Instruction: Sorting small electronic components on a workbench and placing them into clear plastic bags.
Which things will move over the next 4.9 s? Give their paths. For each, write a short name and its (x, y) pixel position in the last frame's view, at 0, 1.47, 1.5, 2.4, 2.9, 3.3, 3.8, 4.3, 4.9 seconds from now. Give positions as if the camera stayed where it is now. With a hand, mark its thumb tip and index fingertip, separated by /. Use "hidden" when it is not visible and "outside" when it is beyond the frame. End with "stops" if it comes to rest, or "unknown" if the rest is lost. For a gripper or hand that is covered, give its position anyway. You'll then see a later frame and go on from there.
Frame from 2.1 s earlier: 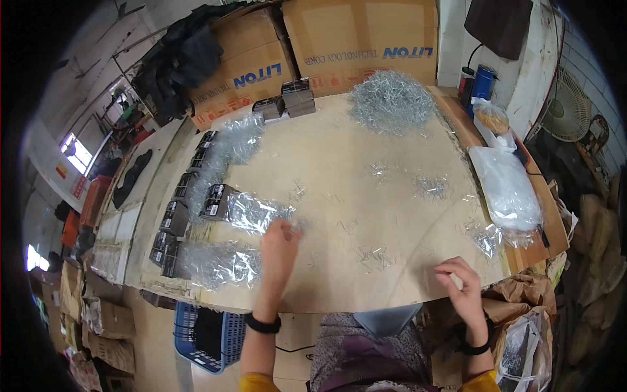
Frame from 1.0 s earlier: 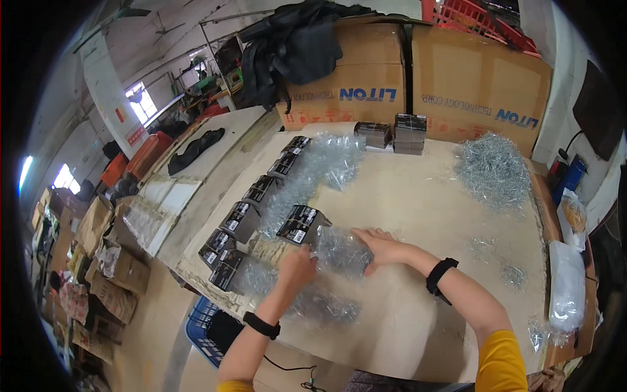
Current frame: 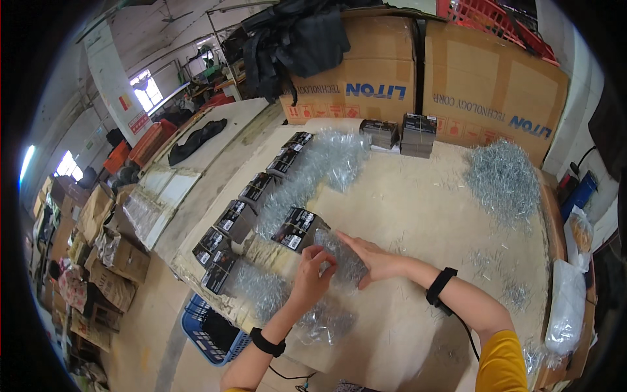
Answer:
bunch of filled clear bags: (348, 265) (365, 215) (364, 212) (339, 190) stops
left hand: (333, 271)/(331, 260) (325, 328)/(319, 310) (323, 332)/(318, 319) (330, 351)/(326, 340) (317, 280)/(308, 266) (311, 259)/(310, 251) (316, 260)/(309, 249) (323, 273)/(306, 262) (326, 274)/(311, 257)
right hand: (360, 291)/(338, 231) (370, 231)/(370, 206) (368, 227)/(368, 201) (343, 228)/(342, 193) (346, 263)/(340, 239) (339, 258)/(329, 238) (342, 248)/(332, 231) (335, 269)/(332, 222) (334, 270)/(326, 243)

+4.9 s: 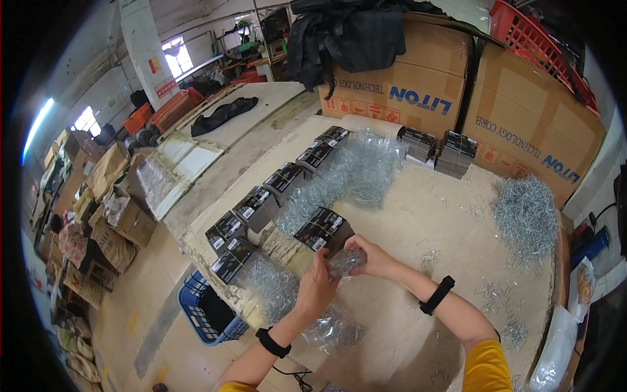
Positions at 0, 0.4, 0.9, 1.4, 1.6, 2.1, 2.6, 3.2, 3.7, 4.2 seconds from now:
stack of black printed cards: (323, 231) (323, 231) (329, 231) (331, 231) (330, 234) (329, 239) (328, 253) stops
bunch of filled clear bags: (346, 262) (350, 264) (358, 201) stops
left hand: (341, 280)/(329, 260) (343, 279)/(338, 253) (328, 250)/(305, 215) (331, 255)/(312, 216) (331, 258)/(311, 218) (330, 266)/(310, 220) (334, 287)/(314, 238) (344, 362)/(349, 352) stops
right hand: (349, 277)/(346, 248) (351, 277)/(344, 254) (355, 214)/(364, 191) (347, 217)/(371, 189) (353, 220)/(378, 193) (346, 223)/(349, 231) (357, 232)/(356, 232) (351, 209)/(369, 196) (344, 216)/(379, 182) (507, 232)/(511, 224)

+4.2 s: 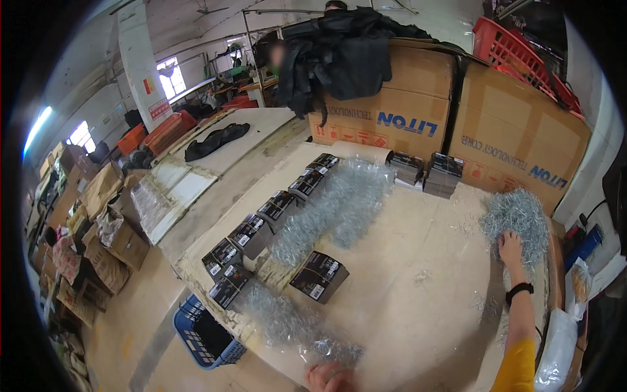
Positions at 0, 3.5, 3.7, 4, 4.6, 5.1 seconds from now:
heap of silver metal pins: (516, 226) hidden (534, 265) (533, 265) (519, 236) (535, 239)

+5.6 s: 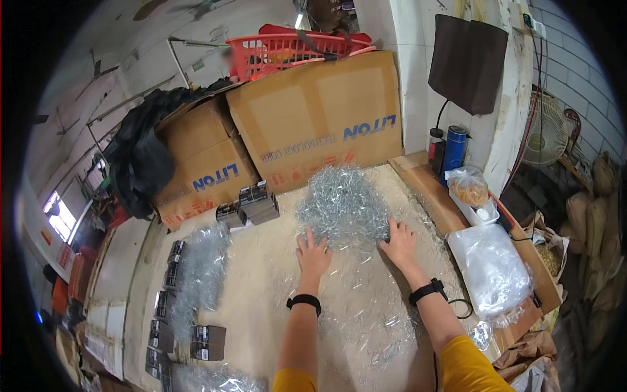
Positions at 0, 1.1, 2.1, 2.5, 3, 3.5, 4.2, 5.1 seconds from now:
left hand: (331, 255)/(330, 240) (345, 243)/(336, 235) (351, 213)/(363, 214) (351, 212)/(363, 210) (333, 230)/(341, 230) (364, 245)/(361, 240) (341, 234)/(341, 225) (366, 232)/(359, 218)
right hand: (382, 242)/(391, 220) (419, 206)/(401, 206) (429, 199)/(405, 194) (401, 207)/(385, 219) (407, 204)/(391, 198) (399, 209)/(387, 198) (403, 212)/(391, 203) (379, 235)/(377, 219)

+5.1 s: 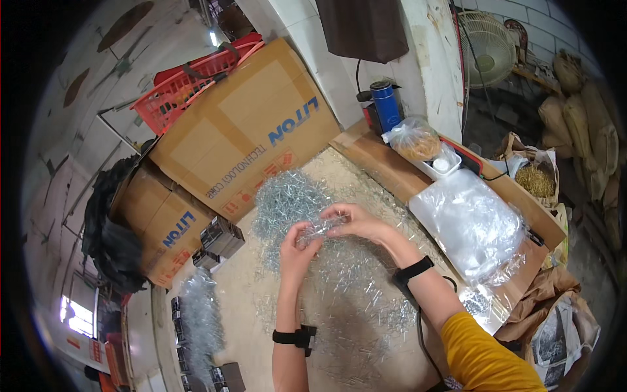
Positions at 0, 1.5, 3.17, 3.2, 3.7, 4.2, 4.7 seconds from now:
left hand: (313, 236)/(303, 224) (320, 237)/(315, 227) (349, 281)/(327, 255) (357, 289)/(335, 260) (362, 347)/(340, 319) (353, 360)/(330, 346) (390, 373)/(381, 356)
right hand: (328, 234)/(321, 218) (329, 241)/(324, 219) (359, 261)/(343, 245) (360, 268)/(343, 250) (373, 292)/(353, 271) (375, 320)/(356, 302) (324, 337)/(311, 316)

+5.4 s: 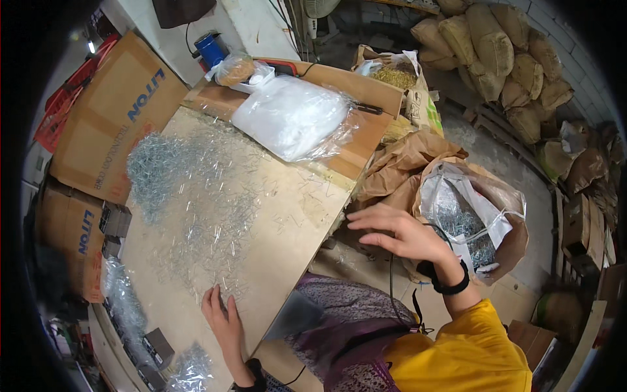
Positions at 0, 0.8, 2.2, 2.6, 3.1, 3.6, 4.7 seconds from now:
left hand: (229, 301)/(217, 288) (231, 309)/(220, 304) (252, 274)/(241, 265) (250, 275)/(243, 267) (245, 270)/(235, 263) (236, 265)/(232, 262) (230, 263)/(229, 258)
right hand: (365, 245)/(352, 229) (330, 248)/(321, 242) (251, 239)/(247, 231) (240, 212)/(238, 202) (237, 198)/(233, 186) (207, 271)/(201, 262) unknown

